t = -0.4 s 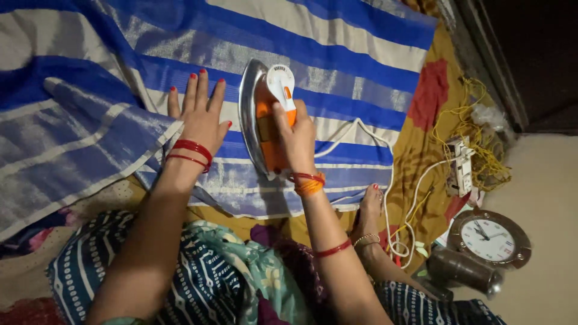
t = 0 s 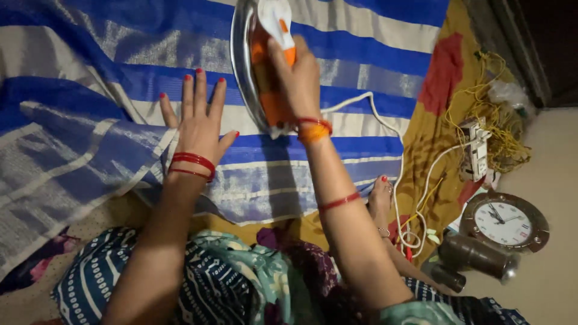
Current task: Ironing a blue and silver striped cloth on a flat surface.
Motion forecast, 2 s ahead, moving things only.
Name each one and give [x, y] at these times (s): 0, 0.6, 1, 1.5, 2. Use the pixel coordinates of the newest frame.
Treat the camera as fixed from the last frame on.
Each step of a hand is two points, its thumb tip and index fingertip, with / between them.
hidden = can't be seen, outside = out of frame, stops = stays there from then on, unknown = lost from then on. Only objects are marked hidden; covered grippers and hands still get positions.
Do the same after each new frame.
orange and white electric iron: [264, 61] [252, 82] [235, 6] [258, 76] outside
right hand: [272, 43]/[280, 46] [250, 71]/[263, 62] outside [261, 62]/[272, 55] outside

